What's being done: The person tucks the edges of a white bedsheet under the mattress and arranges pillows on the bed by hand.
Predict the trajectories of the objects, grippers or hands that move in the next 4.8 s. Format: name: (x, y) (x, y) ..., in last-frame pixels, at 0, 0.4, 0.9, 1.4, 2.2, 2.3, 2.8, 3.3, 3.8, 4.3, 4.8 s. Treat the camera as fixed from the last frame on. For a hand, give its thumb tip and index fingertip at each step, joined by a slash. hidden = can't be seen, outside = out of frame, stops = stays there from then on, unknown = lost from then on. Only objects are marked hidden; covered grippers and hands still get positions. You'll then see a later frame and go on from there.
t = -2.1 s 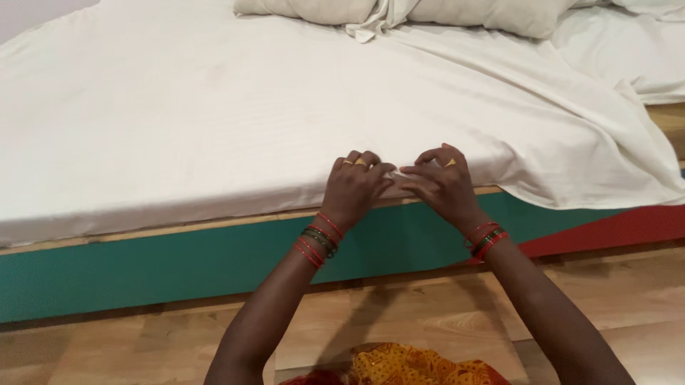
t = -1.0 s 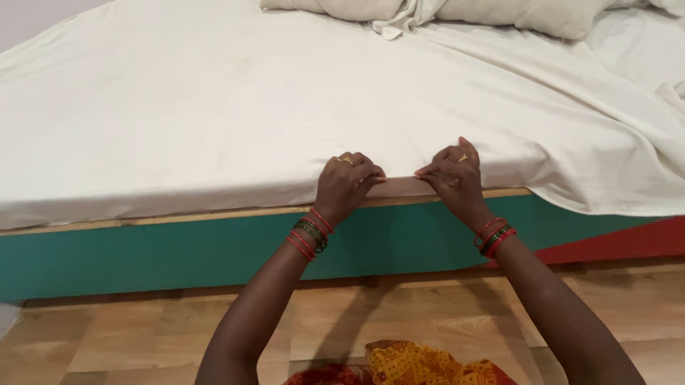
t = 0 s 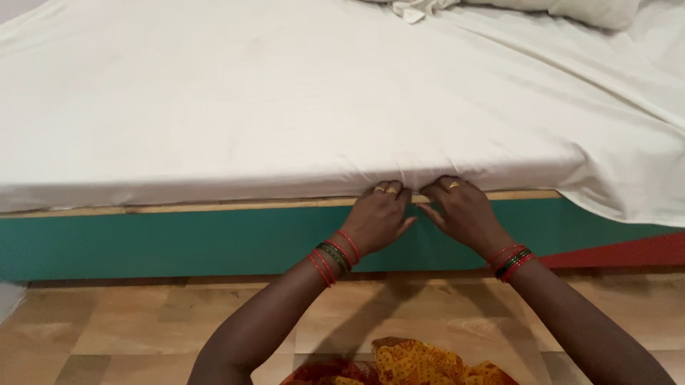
white bedsheet: (351, 94) (351, 99) (349, 96) (356, 92) (358, 95) (360, 90) (350, 99) (356, 92) (357, 107) (376, 88) (363, 97)
left hand: (413, 220)/(405, 194) (380, 223)/(378, 196) (384, 227)/(385, 194) (368, 223)/(358, 193) (411, 213)/(413, 193) (408, 214)/(409, 194) (420, 211)/(418, 194) (428, 197)/(434, 190) (422, 199)/(424, 149) (414, 166)/(427, 133) (384, 186)/(391, 139)
right hand: (419, 206)/(425, 191) (401, 218)/(402, 194) (395, 217)/(402, 190) (382, 216)/(383, 189) (427, 203)/(427, 194) (425, 202)/(428, 193) (430, 197)/(430, 192) (443, 198)/(446, 186) (451, 193)/(462, 146) (456, 174)/(467, 136) (417, 189)/(420, 140)

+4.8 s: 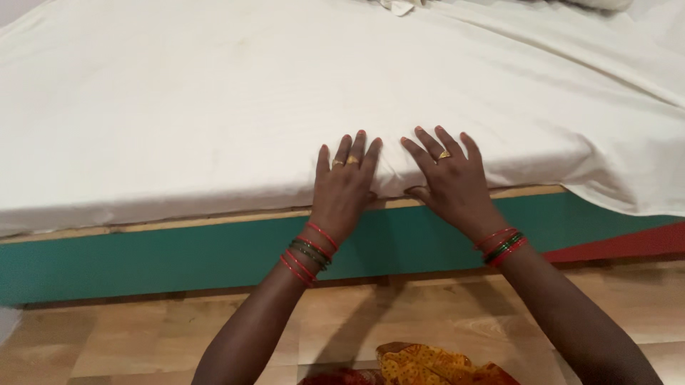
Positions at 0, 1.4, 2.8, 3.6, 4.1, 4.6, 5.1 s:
white bedsheet: (340, 96) (344, 89) (333, 89) (326, 97) (319, 103) (309, 103) (302, 106)
left hand: (370, 192)/(374, 141) (360, 171)/(375, 136) (299, 190)/(301, 139) (258, 200)/(257, 146) (258, 198)/(252, 152) (315, 202)/(307, 154) (319, 206)/(303, 159)
right hand: (406, 194)/(406, 140) (401, 182)/(393, 142) (336, 190)/(325, 143) (344, 185)/(320, 151) (351, 183)/(322, 156) (363, 199)/(363, 150) (361, 203)/(352, 166)

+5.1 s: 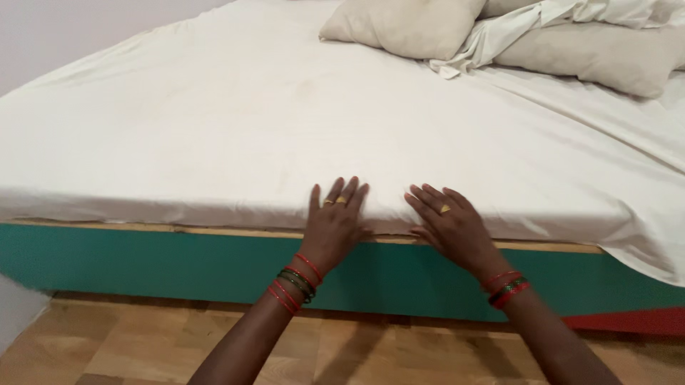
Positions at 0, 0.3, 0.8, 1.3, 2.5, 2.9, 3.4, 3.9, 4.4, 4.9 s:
white bedsheet: (369, 139) (354, 130) (360, 139) (371, 135) (377, 138) (385, 128) (381, 133) (377, 126) (368, 132) (354, 138)
left hand: (371, 229)/(363, 185) (385, 210)/(407, 189) (394, 220)/(406, 202) (432, 216)/(444, 210) (445, 241)/(453, 235) (406, 222)/(404, 228) (398, 230)/(400, 225) (366, 223)/(364, 221) (323, 211)/(328, 213) (323, 219)/(321, 223)
right hand: (410, 232)/(408, 197) (440, 212)/(440, 205) (438, 218)/(440, 215) (479, 217)/(478, 210) (457, 235)/(454, 232) (435, 224)/(423, 214) (418, 235)/(408, 214) (403, 236)/(393, 215) (382, 235)/(371, 214) (367, 245)/(354, 219)

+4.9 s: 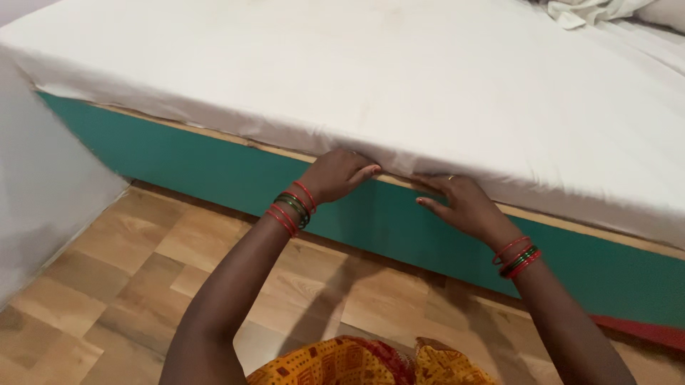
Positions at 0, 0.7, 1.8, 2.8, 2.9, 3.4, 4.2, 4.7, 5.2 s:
white bedsheet: (428, 86) (435, 71) (434, 84) (427, 78) (424, 79) (419, 78) (452, 65) (460, 76) (454, 79)
left hand: (376, 167)/(373, 173) (360, 142)/(363, 154) (421, 166)/(420, 141) (478, 149)/(464, 114) (487, 187)/(490, 142) (445, 139)/(427, 108) (469, 175)/(474, 169) (491, 234)/(517, 220) (530, 251)/(532, 215)
right hand: (416, 202)/(407, 174) (408, 185)/(400, 162) (448, 187)/(462, 148) (517, 187)/(517, 159) (521, 187)/(514, 166) (583, 186)/(584, 162) (602, 203)/(612, 206) (525, 233)/(537, 213) (535, 241)/(552, 220)

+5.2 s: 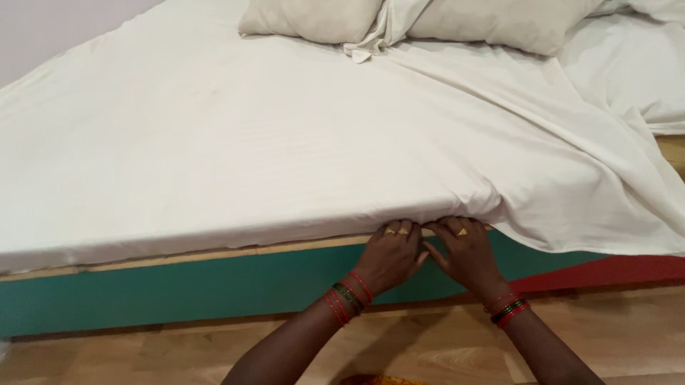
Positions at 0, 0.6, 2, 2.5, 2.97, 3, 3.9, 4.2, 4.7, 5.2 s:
white bedsheet: (310, 134) (320, 127) (342, 140) (318, 139) (311, 145) (310, 146) (321, 145) (328, 149) (330, 143) (332, 145)
left hand: (426, 256)/(416, 225) (404, 258)/(398, 224) (382, 243)/(383, 229) (338, 240)/(346, 231) (326, 236)/(333, 234) (324, 236)/(331, 234) (321, 241)/(315, 241) (330, 255)/(317, 246) (320, 244)/(315, 233) (307, 238)/(300, 241)
right hand: (426, 246)/(430, 225) (415, 244)/(424, 217) (404, 236)/(394, 224) (369, 236)/(363, 232) (356, 235)/(351, 224) (354, 235)/(349, 225) (347, 242)/(339, 225) (341, 250)/(336, 236) (356, 245)/(347, 227) (349, 244)/(346, 231)

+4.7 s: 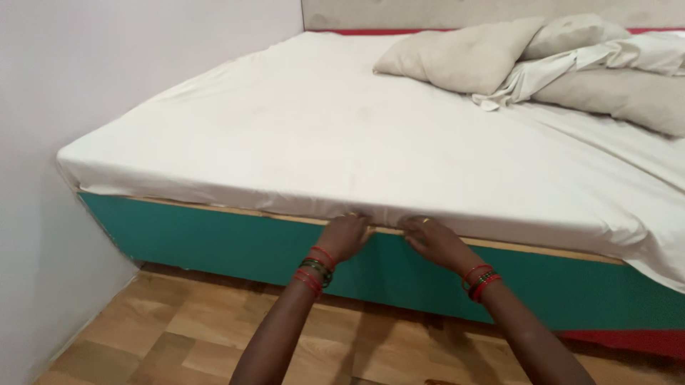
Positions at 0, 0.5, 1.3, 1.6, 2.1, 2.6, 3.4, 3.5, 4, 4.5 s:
white bedsheet: (405, 150) (405, 152) (389, 147) (404, 151) (394, 144) (393, 148) (411, 145) (401, 147) (409, 148) (392, 148)
left hand: (375, 231)/(371, 223) (366, 223)/(357, 226) (348, 227)/(328, 221) (363, 235)/(348, 222) (402, 237)/(382, 237) (424, 236)/(414, 226) (438, 238)/(434, 226) (441, 232)/(441, 219) (451, 237)/(452, 232) (450, 243)/(452, 235)
right hand: (406, 239)/(401, 224) (400, 238)/(398, 228) (390, 229)/(392, 223) (401, 240)/(399, 227) (427, 245)/(427, 226) (455, 235)/(454, 235) (459, 235)/(455, 230) (464, 231)/(459, 230) (458, 231)/(454, 229) (481, 242)/(475, 239)

